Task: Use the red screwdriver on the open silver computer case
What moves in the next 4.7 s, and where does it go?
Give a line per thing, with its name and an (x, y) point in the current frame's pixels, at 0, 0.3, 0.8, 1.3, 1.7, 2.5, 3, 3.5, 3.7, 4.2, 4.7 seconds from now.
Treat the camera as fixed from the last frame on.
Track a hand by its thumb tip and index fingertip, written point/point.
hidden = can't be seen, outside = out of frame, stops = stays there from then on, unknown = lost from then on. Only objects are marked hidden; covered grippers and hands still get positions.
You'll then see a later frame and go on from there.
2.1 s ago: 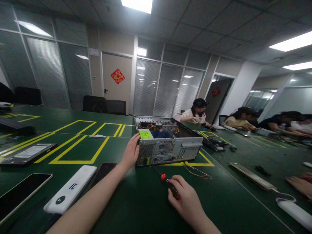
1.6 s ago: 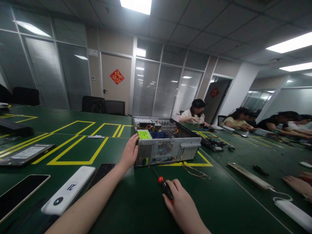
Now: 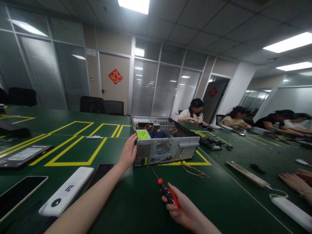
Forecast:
red and black screwdriver: (162, 185) (160, 186) (162, 184) (162, 185) (159, 187) (160, 187) (163, 184) (162, 186) (161, 186) (156, 176) (154, 172)
right hand: (167, 185)/(163, 192) (164, 187)/(161, 193) (164, 189)/(166, 188) (165, 184)/(164, 189) (162, 187)/(158, 192) (163, 187)/(160, 190) (166, 183)/(163, 189) (165, 185)/(161, 189) (165, 184)/(161, 188) (160, 176)/(155, 182) (158, 171)/(152, 175)

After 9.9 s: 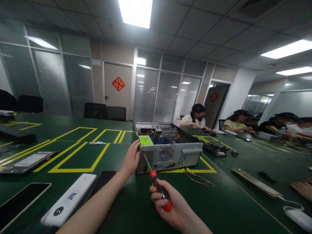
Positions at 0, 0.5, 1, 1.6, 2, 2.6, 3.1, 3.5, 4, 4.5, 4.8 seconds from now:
red and black screwdriver: (155, 179) (155, 179) (160, 181) (161, 179) (161, 179) (160, 177) (165, 173) (163, 174) (164, 173) (158, 175) (160, 173)
right hand: (156, 178)/(156, 184) (158, 175)/(152, 182) (162, 179)/(157, 183) (163, 177)/(158, 181) (163, 177)/(157, 181) (164, 178)/(153, 177) (168, 171)/(161, 177) (171, 182)/(157, 172) (173, 181)/(161, 179) (167, 194)/(153, 175) (166, 184)/(154, 174)

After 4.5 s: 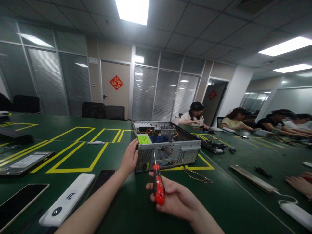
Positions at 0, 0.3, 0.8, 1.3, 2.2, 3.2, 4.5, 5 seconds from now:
red and black screwdriver: (157, 173) (158, 171) (159, 172) (165, 169) (148, 190) (142, 196) (143, 194) (139, 194)
right hand: (166, 191)/(152, 173) (165, 182)/(153, 172) (167, 179)/(154, 173) (173, 173)/(161, 175) (153, 201)/(143, 198) (147, 207)/(137, 206) (141, 204)/(139, 208) (140, 210)/(135, 204)

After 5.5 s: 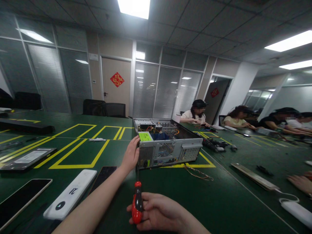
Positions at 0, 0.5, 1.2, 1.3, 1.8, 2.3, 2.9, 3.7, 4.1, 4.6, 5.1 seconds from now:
red and black screwdriver: (138, 190) (143, 189) (140, 192) (146, 184) (153, 175) (158, 174) (159, 173) (166, 171) (166, 172) (165, 172) (164, 174)
right hand: (144, 211)/(134, 200) (144, 195)/(141, 198) (143, 208)/(138, 200) (148, 200)/(142, 190) (156, 188)/(148, 178) (158, 179)/(151, 177) (160, 176)/(156, 180) (168, 169)/(163, 173) (168, 170)/(167, 176) (168, 170)/(165, 176) (167, 170)/(159, 172)

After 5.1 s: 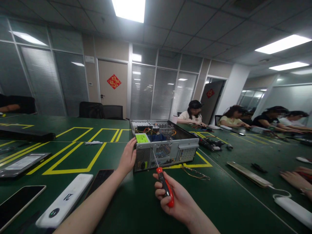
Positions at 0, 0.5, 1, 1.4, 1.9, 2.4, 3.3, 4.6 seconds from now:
red and black screwdriver: (161, 175) (163, 174) (162, 174) (161, 174) (163, 173) (162, 175) (163, 174) (147, 193)
right hand: (164, 171)/(156, 174) (165, 171)/(157, 174) (164, 172)/(156, 175) (164, 172)/(157, 175) (165, 170)/(159, 175) (164, 171)/(157, 176) (165, 171)/(164, 176) (149, 189)/(144, 198)

